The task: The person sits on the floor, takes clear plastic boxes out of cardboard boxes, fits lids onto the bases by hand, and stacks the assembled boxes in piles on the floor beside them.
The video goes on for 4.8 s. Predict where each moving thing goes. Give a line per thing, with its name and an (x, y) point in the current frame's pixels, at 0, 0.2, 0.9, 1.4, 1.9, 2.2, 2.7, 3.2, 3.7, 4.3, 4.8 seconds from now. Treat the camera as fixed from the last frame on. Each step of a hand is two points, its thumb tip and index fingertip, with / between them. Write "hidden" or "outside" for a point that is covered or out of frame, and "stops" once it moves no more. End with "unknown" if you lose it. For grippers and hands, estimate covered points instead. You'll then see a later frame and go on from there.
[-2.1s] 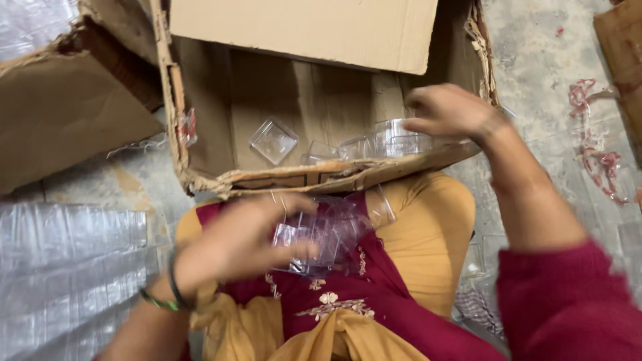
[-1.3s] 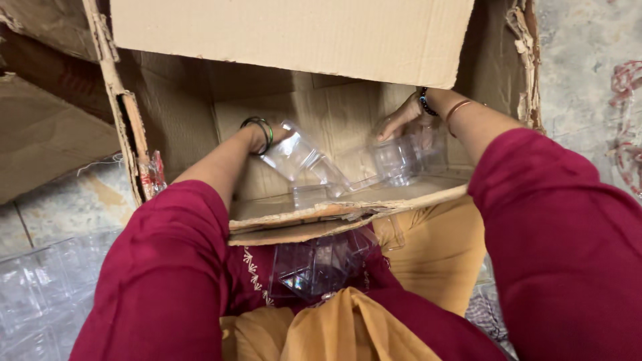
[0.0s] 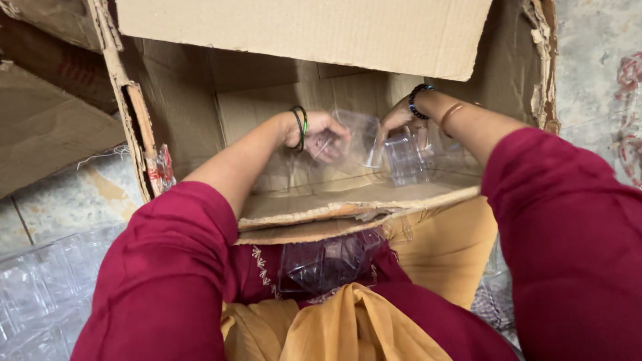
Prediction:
handful of clear plastic lids: (346, 140) (347, 152) (303, 333) (294, 255) (296, 252) (296, 252) hidden hidden hidden hidden hidden
handful of clear plastic boxes: (413, 157) (411, 156) (381, 288) (368, 255) (367, 234) (367, 234) hidden hidden hidden hidden hidden
small clear plastic piece: hidden (265, 159) (265, 159) (265, 159) (265, 159) (265, 159) (264, 170) (383, 131) (385, 259) hidden hidden
clear square plastic lid: hidden hidden hidden hidden hidden hidden hidden (361, 170) (361, 170) (362, 146) (342, 168)
left hand: (349, 138)/(348, 147) (347, 148)/(348, 155) (311, 353)/(323, 353) (304, 288)/(288, 245) (278, 183)/(247, 134) (258, 70)/(238, 53) (257, 96)/(250, 79) (259, 103)/(251, 85) (272, 124)/(265, 102) (266, 125)/(269, 111) (289, 123)/(274, 106)
right hand: (374, 145)/(381, 148) (373, 148)/(379, 150) (376, 326)/(349, 301) (353, 306)/(338, 261) (341, 253)/(326, 212) (290, 158)/(283, 108) (264, 175)/(248, 152) (422, 138)/(402, 120) (422, 260)/(387, 204) (374, 161)/(379, 154) (373, 233)/(374, 208)

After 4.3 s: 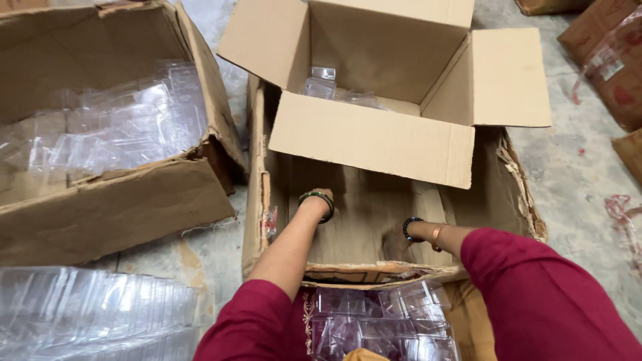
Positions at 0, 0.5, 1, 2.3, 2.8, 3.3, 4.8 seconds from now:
small open cardboard box: (383, 85) (383, 85) (383, 85) (394, 135) (393, 139) (398, 143) (346, 110)
clear square plastic lid: (394, 244) (386, 233) (377, 346) (377, 346) (377, 346) (377, 346) hidden
bunch of clear plastic boxes: hidden hidden hidden (392, 188) (372, 172) (364, 174) (366, 174)
left hand: (322, 215)/(324, 207) (342, 211)/(331, 201) (299, 209)/(278, 183) (343, 183)/(334, 154) (358, 188)/(314, 164) (345, 192)/(332, 152) (349, 159)/(344, 142)
right hand: (406, 255)/(409, 251) (414, 272)/(413, 254) (423, 221)/(428, 200) (420, 231)/(399, 207) (368, 182)/(386, 188) (352, 159)/(380, 141) (358, 155)/(357, 160)

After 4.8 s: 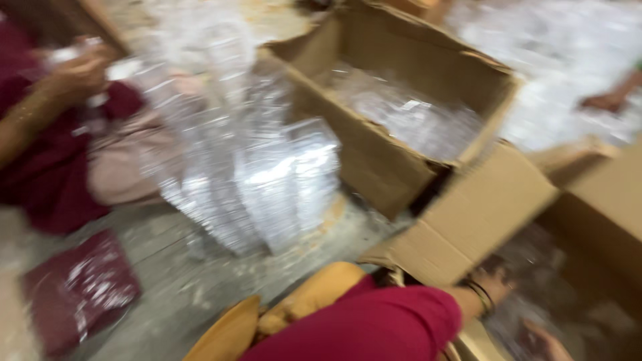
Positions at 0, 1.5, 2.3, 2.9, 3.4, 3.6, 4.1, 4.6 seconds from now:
small open cardboard box: (562, 261) outside stops
bunch of clear plastic boxes: (514, 323) outside outside outside outside stops
left hand: (512, 294)/(524, 279) outside outside outside/(356, 345) outside outside outside outside
right hand: (522, 303)/(512, 306) outside outside outside outside outside outside outside

